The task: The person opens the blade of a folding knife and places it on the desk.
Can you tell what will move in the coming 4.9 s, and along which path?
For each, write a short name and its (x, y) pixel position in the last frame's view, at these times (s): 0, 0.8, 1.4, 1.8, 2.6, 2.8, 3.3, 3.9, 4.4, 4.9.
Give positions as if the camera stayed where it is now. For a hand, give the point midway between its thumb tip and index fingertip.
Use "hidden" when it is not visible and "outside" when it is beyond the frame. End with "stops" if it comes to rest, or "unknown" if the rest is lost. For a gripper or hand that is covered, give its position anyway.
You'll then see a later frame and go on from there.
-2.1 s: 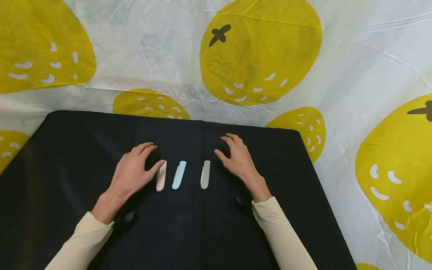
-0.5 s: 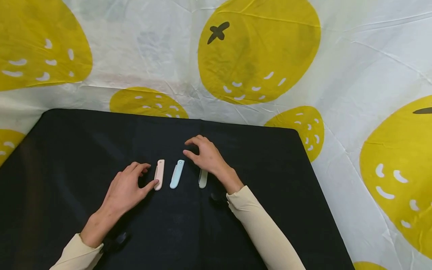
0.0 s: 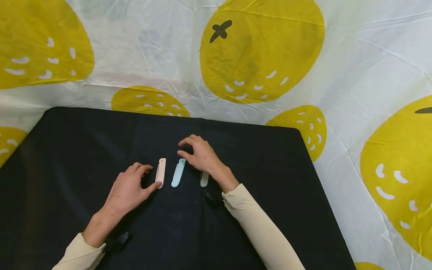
pink folding knife: (161, 173) (161, 173) (160, 172) (160, 171) (153, 160) (152, 158) (149, 158) (145, 158) (148, 163) (149, 163)
left hand: (158, 178) (160, 180) (160, 180) (159, 181) (148, 165) (147, 161) (144, 154) (142, 151) (145, 151) (149, 152)
right hand: (182, 149) (168, 155) (163, 160) (164, 160) (169, 152) (169, 152) (164, 159) (158, 164) (154, 157) (154, 158)

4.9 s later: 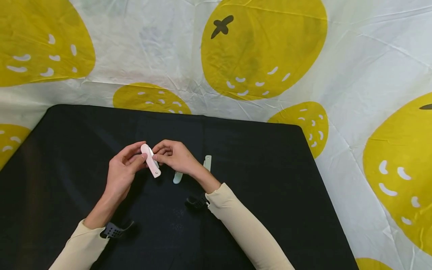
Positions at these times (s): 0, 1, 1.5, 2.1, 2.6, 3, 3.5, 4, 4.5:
left hand: (151, 149) (147, 152) (148, 149) (147, 152) (150, 156) (151, 161) (147, 162) (145, 165) (141, 162)
right hand: (156, 156) (165, 151) (164, 151) (167, 151) (168, 150) (168, 149) (171, 144) stops

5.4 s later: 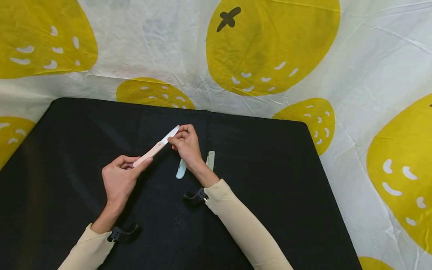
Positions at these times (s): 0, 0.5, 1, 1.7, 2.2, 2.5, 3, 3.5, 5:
pink folding knife: (151, 154) (152, 157) (152, 159) (152, 160) (152, 162) (152, 164) (153, 166) (153, 166) (154, 161)
left hand: (148, 159) (150, 164) (151, 170) (150, 173) (151, 175) (150, 176) (151, 178) (151, 179) (178, 173)
right hand: (176, 135) (175, 131) (170, 131) (163, 135) (161, 137) (160, 138) (162, 141) (163, 139) (191, 143)

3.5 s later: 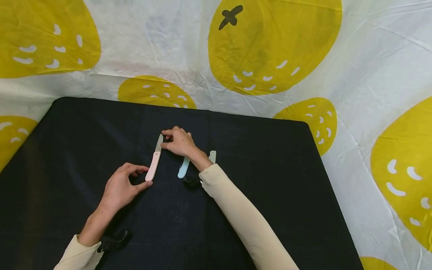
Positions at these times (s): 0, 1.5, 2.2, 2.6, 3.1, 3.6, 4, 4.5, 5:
light blue folding knife: (184, 167) (184, 167) (184, 164) (183, 163) (180, 154) (177, 146) (174, 147) (169, 149) (168, 148)
left hand: (152, 177) (179, 172) (184, 173) (183, 172) (178, 162) (170, 150) (167, 143) (164, 140) (164, 140)
right hand: (164, 138) (193, 142) (191, 150) (192, 151) (193, 143) (194, 142) (190, 146) (183, 153) (179, 155)

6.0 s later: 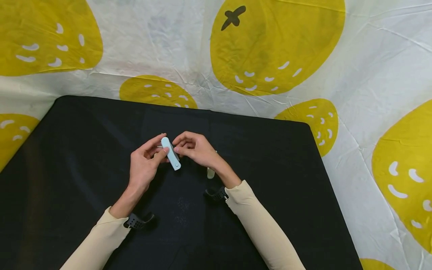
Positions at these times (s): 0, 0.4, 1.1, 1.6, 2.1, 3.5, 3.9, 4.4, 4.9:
left hand: (170, 142) (171, 142) (173, 147) (171, 144) (174, 146) (164, 146) (169, 150) (169, 153) (164, 151)
right hand: (178, 147) (177, 149) (178, 154) (180, 149) (180, 153) (181, 147) (183, 147) (183, 147) (187, 140)

